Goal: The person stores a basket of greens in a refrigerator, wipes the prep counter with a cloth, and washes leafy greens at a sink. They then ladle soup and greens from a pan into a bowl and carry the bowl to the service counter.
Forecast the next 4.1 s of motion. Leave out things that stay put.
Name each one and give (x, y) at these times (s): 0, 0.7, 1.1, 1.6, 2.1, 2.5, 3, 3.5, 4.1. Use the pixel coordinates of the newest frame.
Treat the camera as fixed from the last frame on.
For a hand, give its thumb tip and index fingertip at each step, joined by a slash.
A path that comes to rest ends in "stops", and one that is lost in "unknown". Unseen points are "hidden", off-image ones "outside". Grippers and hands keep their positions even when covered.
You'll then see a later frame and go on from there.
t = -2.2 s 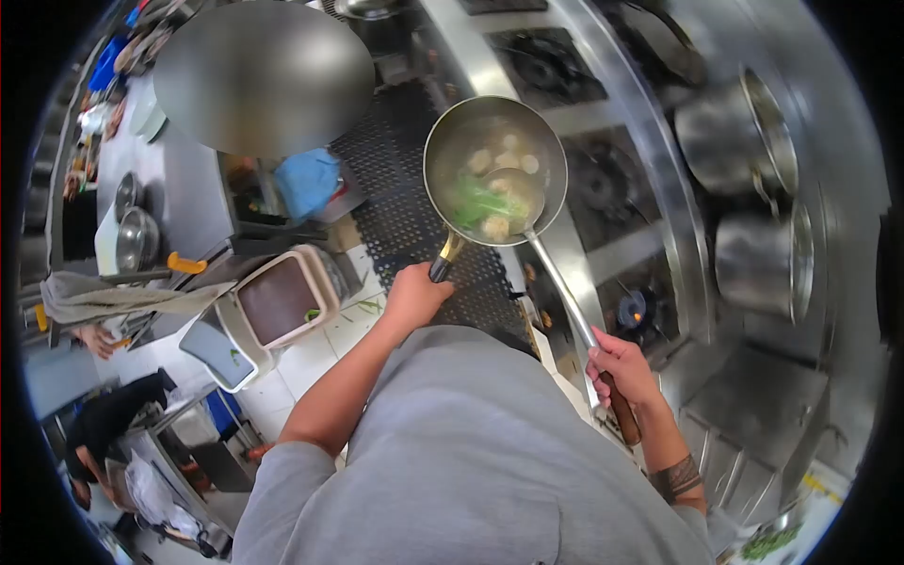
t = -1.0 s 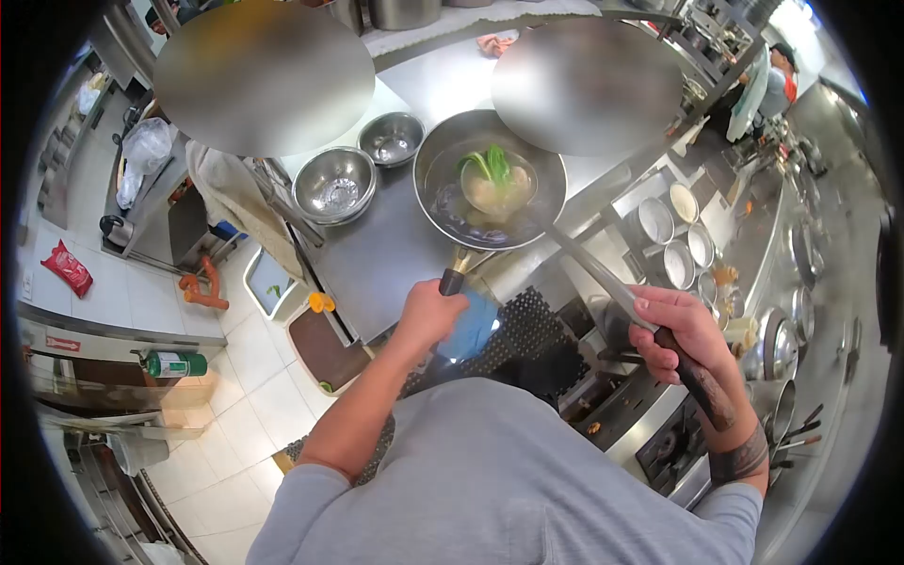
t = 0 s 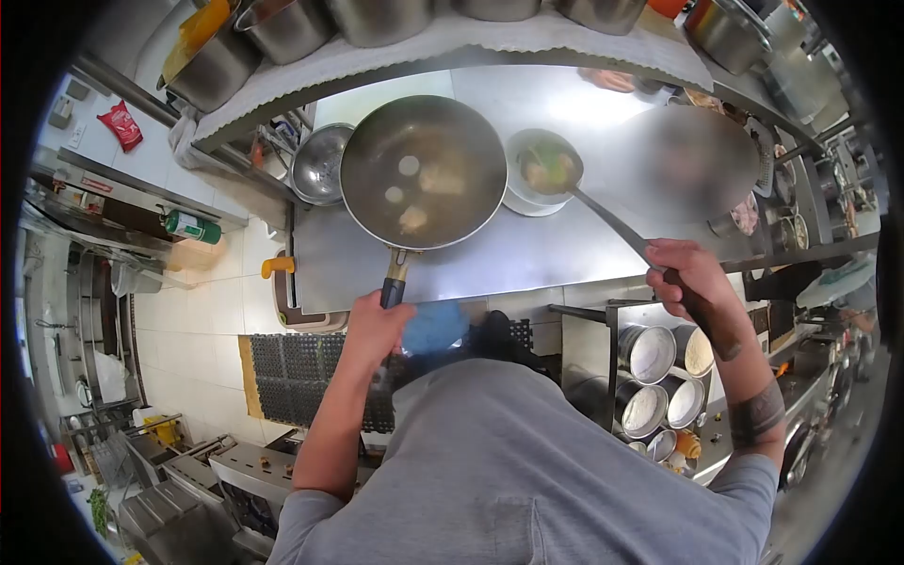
steel pan with black handle: (424, 172) (458, 123) (473, 114) (476, 109) (480, 106) (487, 106) (504, 106) (506, 107) (423, 137)
metal ladle with wooden handle: (626, 233) (609, 240) (618, 240) (608, 244) (604, 246) (604, 246) (604, 249) (585, 263) (479, 233)
left hand: (411, 307)/(399, 316) (447, 242)/(432, 247) (456, 226)/(438, 232) (454, 215)/(435, 222) (449, 207)/(427, 210) (450, 204)/(427, 204) (452, 201)/(430, 197) (444, 206)/(425, 199) (437, 273)/(424, 279)
right hand: (655, 250)/(652, 257) (636, 286)/(632, 266) (653, 260)/(644, 265) (639, 258)/(630, 262) (632, 259)/(623, 263) (629, 260)/(625, 267) (623, 268)/(613, 267) (593, 323)/(609, 290) (544, 325)/(549, 315)

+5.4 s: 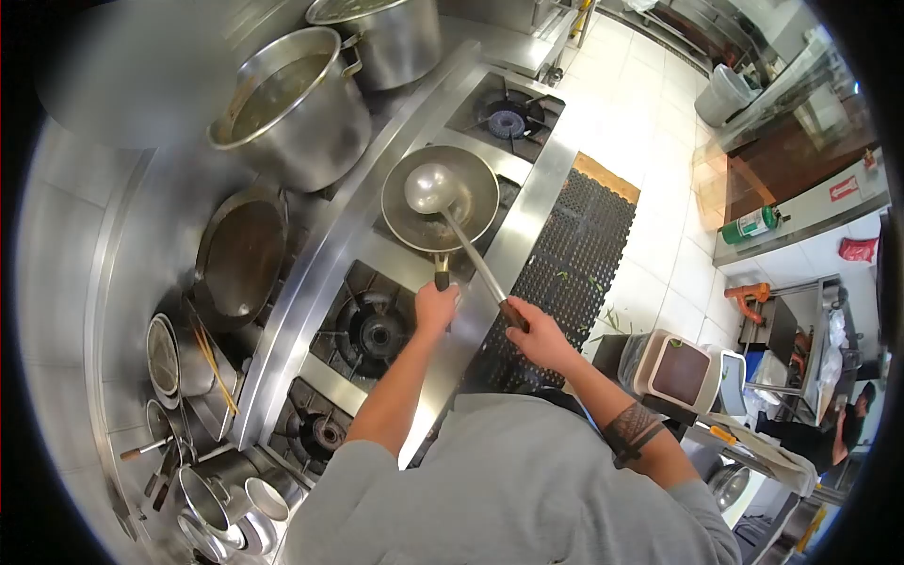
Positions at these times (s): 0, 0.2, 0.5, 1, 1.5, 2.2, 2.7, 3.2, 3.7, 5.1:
steel pan with black handle: (439, 199) (447, 197) (469, 188) hidden hidden hidden hidden hidden hidden hidden
metal ladle with wooden handle: (472, 254) (472, 245) (475, 234) hidden hidden hidden hidden hidden hidden hidden
left hand: (455, 288)/(449, 298) (455, 276)/(452, 290) (434, 219)/(423, 227) (681, 195)/(671, 186) (791, 253)/(787, 248) (816, 390)/(813, 388) (785, 476)/(783, 476) (747, 540)/(742, 539) outside outside
right hand: (512, 333)/(511, 301) (533, 319)/(529, 289) (644, 289)/(638, 282) (747, 285)/(743, 287) (771, 326)/(764, 329) (812, 436)/(805, 437) (778, 506)/(772, 506) outside outside/(662, 564) outside

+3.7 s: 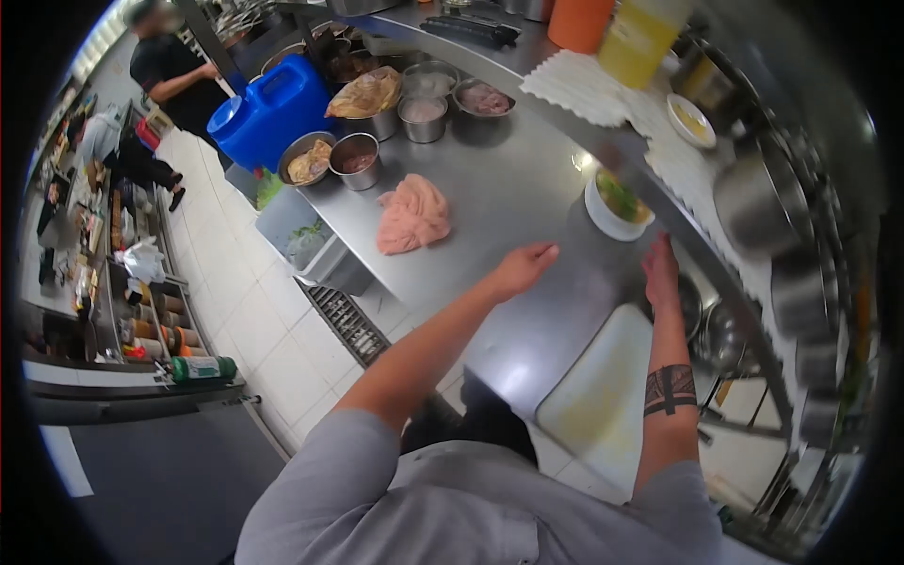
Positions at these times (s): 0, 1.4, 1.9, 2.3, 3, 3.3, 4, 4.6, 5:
white soup bowl on a saucer: (619, 202) (532, 223) (258, 282) (157, 290) (100, 291) (97, 291) (95, 305) stops
left hand: (555, 251)/(554, 246) (479, 207)/(486, 203) (218, 280)/(233, 269) (139, 307)/(148, 300) (92, 312)/(98, 309) (90, 310)/(95, 308) (91, 321)/(96, 322) (126, 308)/(132, 306) (181, 310)/(186, 313)
right hand: (662, 239)/(657, 237) (589, 209)/(566, 215) (291, 254)/(291, 263) (166, 257)/(172, 268) (98, 267)/(104, 275) (95, 269)/(101, 276) (90, 289)/(97, 291) (106, 284)/(112, 283) (138, 273)/(144, 266)

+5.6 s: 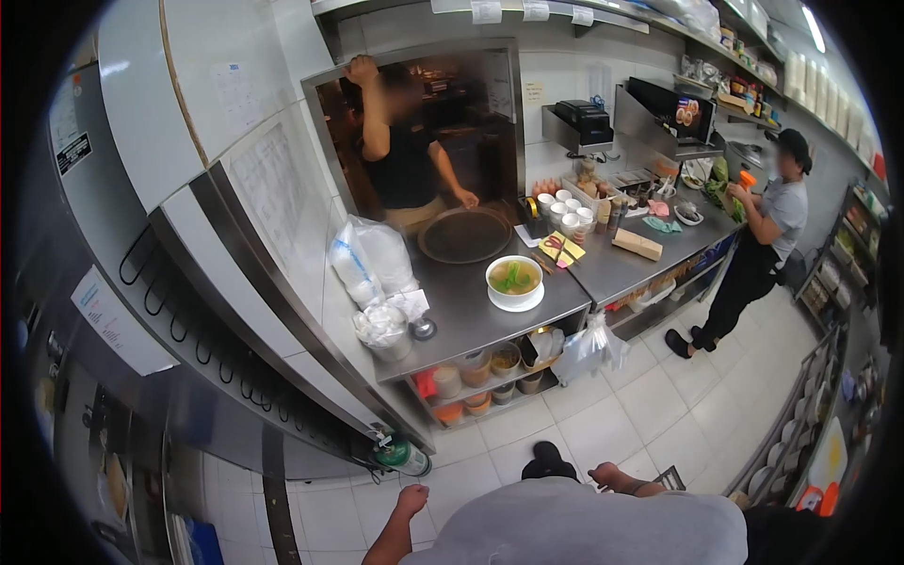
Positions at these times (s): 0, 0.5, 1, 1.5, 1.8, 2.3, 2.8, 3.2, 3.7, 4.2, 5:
left hand: (427, 488)/(429, 494) (474, 547)/(467, 544) (512, 480)/(512, 483) (501, 504)/(495, 504) (485, 507)/(481, 507) (446, 534)/(444, 535) (422, 552)/(423, 556) outside unknown
right hand: (587, 472)/(594, 480) (575, 394)/(579, 403) (606, 421)/(612, 426) (625, 417)/(628, 422) (600, 430)/(605, 437) (577, 443)/(582, 450) (545, 475)/(543, 472) (424, 468)/(422, 465) (252, 541)/(257, 539) outside outside

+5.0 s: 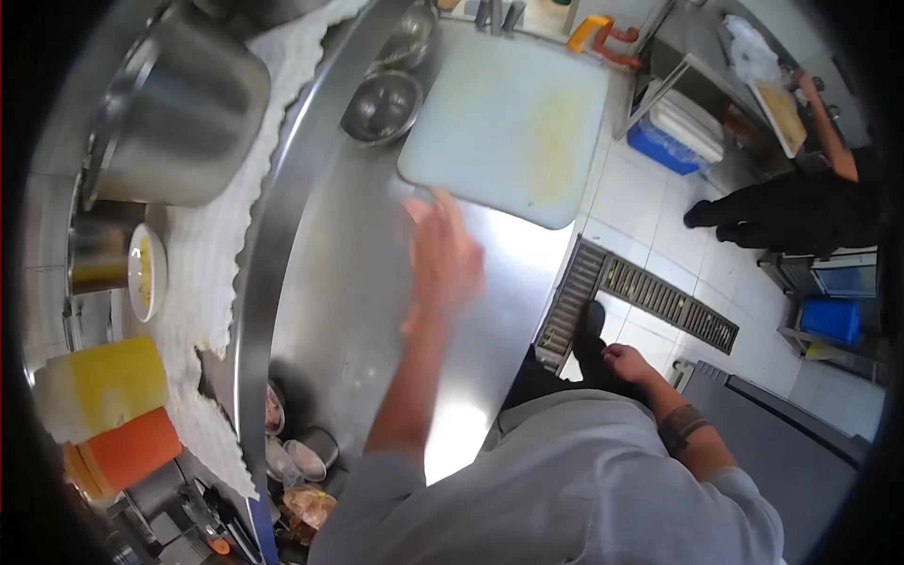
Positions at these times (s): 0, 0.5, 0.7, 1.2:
pink cloth: (442, 254) (473, 443) (496, 425) (578, 353)
left hand: (464, 241)/(451, 206) (441, 418)/(443, 412) (447, 371)/(398, 374) (683, 198)/(675, 186)
right hand: (607, 355)/(605, 352) (641, 287)/(639, 287) (679, 283)/(677, 283) (698, 200)/(693, 204)

